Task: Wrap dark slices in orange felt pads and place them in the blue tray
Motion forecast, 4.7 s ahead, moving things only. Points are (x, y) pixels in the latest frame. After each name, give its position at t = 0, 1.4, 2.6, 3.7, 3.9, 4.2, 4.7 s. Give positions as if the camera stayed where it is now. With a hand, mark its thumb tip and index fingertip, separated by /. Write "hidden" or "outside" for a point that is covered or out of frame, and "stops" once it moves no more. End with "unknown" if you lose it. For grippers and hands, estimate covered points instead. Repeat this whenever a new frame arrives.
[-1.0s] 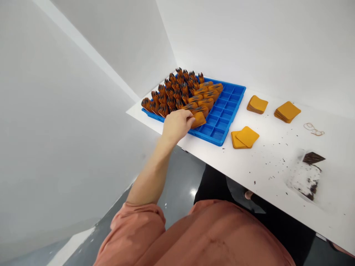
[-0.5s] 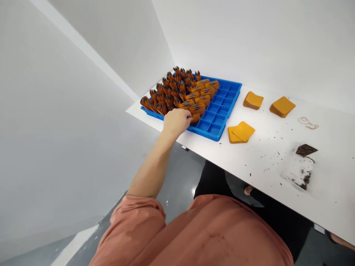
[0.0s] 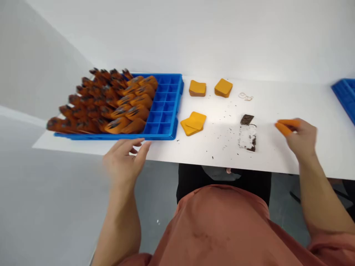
orange felt pad: (196, 120) (196, 120) (214, 111) (233, 115) (234, 116) (236, 115) (239, 113)
dark slice: (247, 119) (248, 120) (270, 113) (243, 108) (243, 111) (241, 109) hidden
left hand: (148, 140)/(144, 140) (185, 136)/(184, 137) (214, 111)/(208, 113) (231, 116)/(223, 119) (231, 116)/(226, 119) (235, 116)/(232, 116) (232, 114)/(228, 111)
right hand: (276, 122)/(274, 121) (252, 123)/(250, 123) (269, 115)/(273, 116) (247, 111)/(245, 114) (243, 113)/(245, 119) (247, 114)/(245, 106) (249, 111)/(247, 113)

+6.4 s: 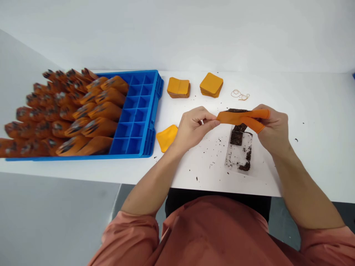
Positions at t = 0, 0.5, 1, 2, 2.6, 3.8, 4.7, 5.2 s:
orange felt pad: (231, 117) (229, 119) (229, 118) (228, 121) (228, 127) (91, 144) (97, 146) (97, 146)
left hand: (218, 122)/(217, 126) (217, 119)/(215, 121) (216, 118)/(217, 119) (220, 122)/(223, 119) (226, 127)/(227, 127) (83, 141)/(84, 143) (110, 148)/(95, 136) (115, 169)/(89, 155)
right hand: (241, 118)/(240, 120) (237, 120)/(236, 119) (237, 119)/(237, 120) (234, 125)/(232, 120) (230, 127)/(228, 127) unknown

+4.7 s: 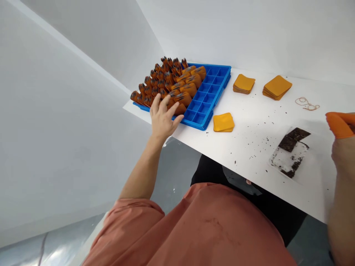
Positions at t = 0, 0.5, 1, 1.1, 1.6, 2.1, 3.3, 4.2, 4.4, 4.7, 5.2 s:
orange felt pad: (224, 121) (224, 121) (224, 121) (224, 121) (224, 121) (226, 121) (253, 125) (280, 121) (282, 123) (282, 124) (291, 120)
dark slice: (297, 135) (297, 135) (299, 133) (299, 134) (300, 135) (314, 141) (337, 136) (300, 119) (292, 123) (287, 124) hidden
left hand: (183, 114)/(177, 104) (185, 127)/(180, 112) (185, 136)/(181, 124) (185, 137)/(180, 125) (210, 131)/(210, 129) (228, 128)/(223, 121) (254, 125)/(243, 124) (278, 129)/(261, 122) (278, 132)/(262, 125) (278, 131)/(264, 126) (283, 124)/(271, 122)

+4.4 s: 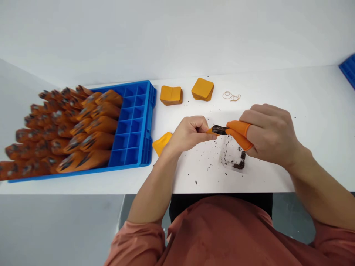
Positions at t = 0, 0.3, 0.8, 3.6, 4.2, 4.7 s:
orange felt pad: (214, 132) (214, 133) (217, 127) (93, 162) stops
dark slice: (232, 120) (232, 120) (232, 120) (232, 120) (241, 121) (246, 116)
left hand: (217, 137)/(201, 136) (217, 136)/(203, 137) (217, 129)/(207, 131) (119, 159)/(98, 143) (162, 168)/(152, 156) (155, 174)/(150, 166)
right hand: (235, 125)/(247, 139) (234, 126)/(243, 140) (232, 123)/(228, 125) unknown

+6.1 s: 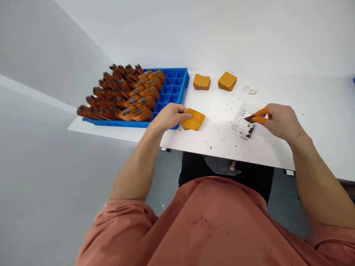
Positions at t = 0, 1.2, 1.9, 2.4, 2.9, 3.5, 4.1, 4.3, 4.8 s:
dark slice: (250, 118) (229, 125) (213, 134) (228, 131) (229, 129) (210, 146) (212, 143) (206, 144) (204, 141)
right hand: (252, 117)/(252, 119) (241, 123)/(239, 124) (228, 133)/(222, 136) (241, 131)/(239, 130) (243, 129)/(241, 127) (224, 145)/(220, 144) (226, 140)/(223, 142) (222, 141)/(218, 144) (221, 140)/(215, 142)

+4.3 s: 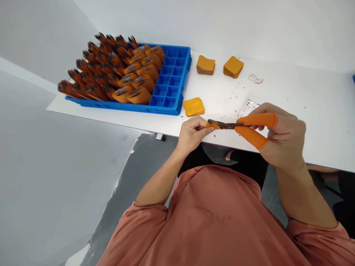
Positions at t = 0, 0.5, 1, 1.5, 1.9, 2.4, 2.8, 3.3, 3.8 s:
orange felt pad: (214, 125) (217, 124) (220, 124) (220, 125) (222, 126) (222, 122) (219, 133) (140, 95) (141, 93)
left hand: (217, 127)/(204, 133) (215, 126)/(206, 133) (214, 126)/(213, 129) (216, 128)/(214, 128) (219, 130)/(217, 127) (213, 124)/(213, 123) (216, 134)/(216, 133) (135, 97)/(137, 97) (131, 93)/(134, 93)
right hand: (238, 125)/(236, 127) (235, 124)/(231, 126) (234, 124)/(232, 130) (234, 122)/(229, 121) (234, 123)/(229, 126) (234, 121)/(229, 123) (228, 131)/(224, 132) (254, 134)/(253, 130) (266, 136)/(266, 131)

